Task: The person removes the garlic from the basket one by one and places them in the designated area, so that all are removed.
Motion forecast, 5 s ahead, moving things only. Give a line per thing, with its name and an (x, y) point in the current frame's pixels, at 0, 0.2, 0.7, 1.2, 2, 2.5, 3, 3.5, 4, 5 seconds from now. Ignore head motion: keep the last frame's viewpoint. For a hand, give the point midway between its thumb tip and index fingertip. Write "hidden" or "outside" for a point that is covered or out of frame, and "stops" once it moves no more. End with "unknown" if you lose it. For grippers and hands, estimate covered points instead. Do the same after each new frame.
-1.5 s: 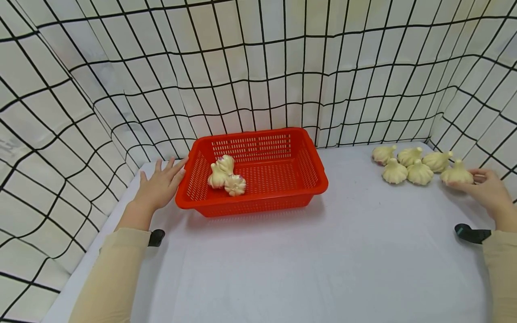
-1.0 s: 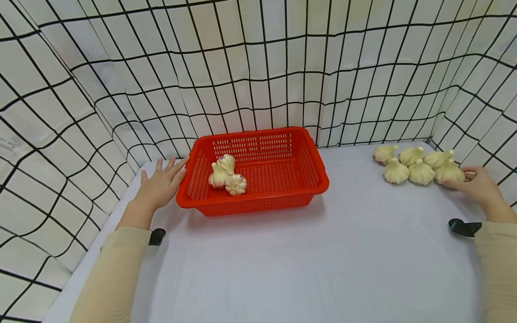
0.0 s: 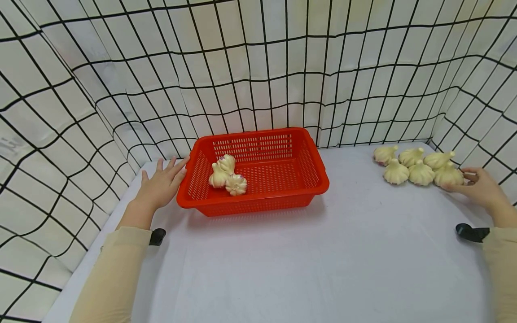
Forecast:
right hand: (445, 175) (447, 172) (445, 158) (419, 144) (364, 142) (329, 137) (298, 136) (269, 138) (250, 147) (232, 172)

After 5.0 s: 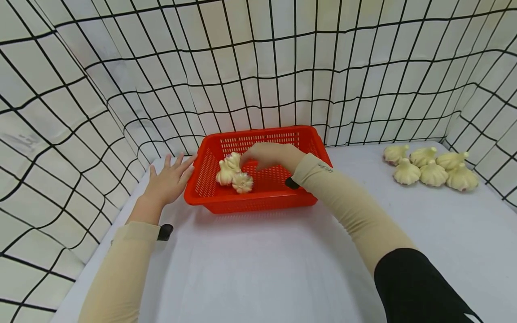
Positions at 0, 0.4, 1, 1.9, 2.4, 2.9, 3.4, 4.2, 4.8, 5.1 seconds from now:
purple-tinged white garlic bulb: (242, 183) (242, 183) (242, 183) (245, 183) (248, 179) (252, 168) (258, 159) (270, 158) (292, 158) (305, 159)
right hand: (239, 170) (235, 176) (230, 180) (234, 183) (239, 178) (244, 169) (249, 161) (260, 160) (282, 159) (294, 158)

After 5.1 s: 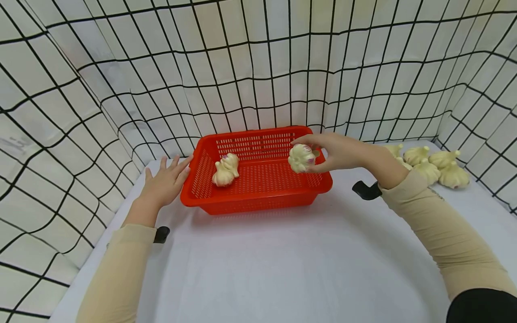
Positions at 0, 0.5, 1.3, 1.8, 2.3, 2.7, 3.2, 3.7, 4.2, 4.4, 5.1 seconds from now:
purple-tinged white garlic bulb: (301, 159) (319, 159) (366, 164) (392, 172) (407, 180) (417, 185) (427, 188) (426, 192) (420, 191) (418, 191) (414, 191)
right hand: (290, 158) (309, 158) (353, 163) (377, 171) (394, 177) (401, 182) (408, 187) (410, 193) (405, 191) stops

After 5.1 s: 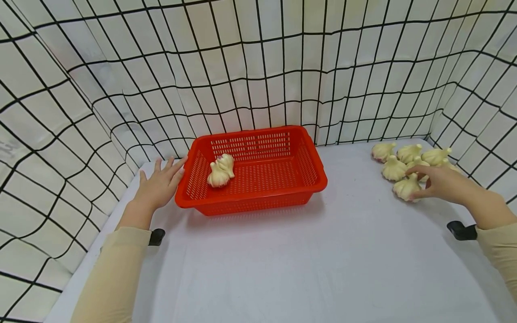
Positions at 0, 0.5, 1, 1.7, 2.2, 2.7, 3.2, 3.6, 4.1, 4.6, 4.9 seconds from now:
right hand: (396, 186) (398, 179) (395, 167) (355, 148) (318, 143) (283, 134) (258, 137) (242, 143) (225, 159) (214, 170) (212, 171)

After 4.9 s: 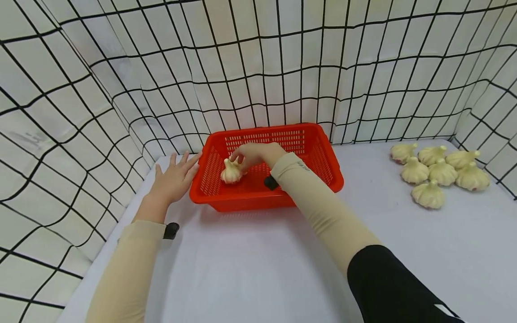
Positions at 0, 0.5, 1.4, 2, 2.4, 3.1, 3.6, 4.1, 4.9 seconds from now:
white garlic bulb: (231, 173) (233, 179) (241, 178) (239, 176) (241, 169) (248, 158) (256, 152) (272, 151) (311, 153)
right hand: (226, 168) (223, 176) (230, 180) (227, 174) (231, 170) (239, 160) (246, 155) (264, 153) (302, 154)

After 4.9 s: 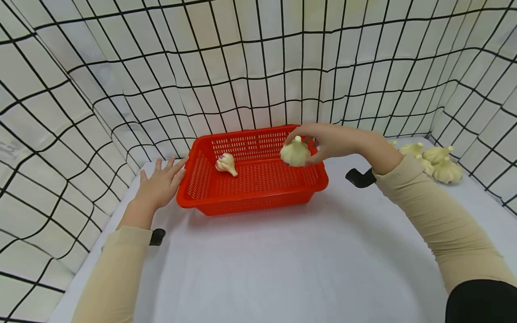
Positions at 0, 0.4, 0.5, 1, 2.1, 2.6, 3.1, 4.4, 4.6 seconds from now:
white garlic bulb: (296, 153) (315, 154) (320, 154) (344, 153) (423, 158) (444, 171) (444, 181) (436, 188) (436, 188)
right hand: (287, 155) (307, 156) (311, 155) (334, 154) (411, 158) (437, 171) (437, 182) (427, 188) (426, 187)

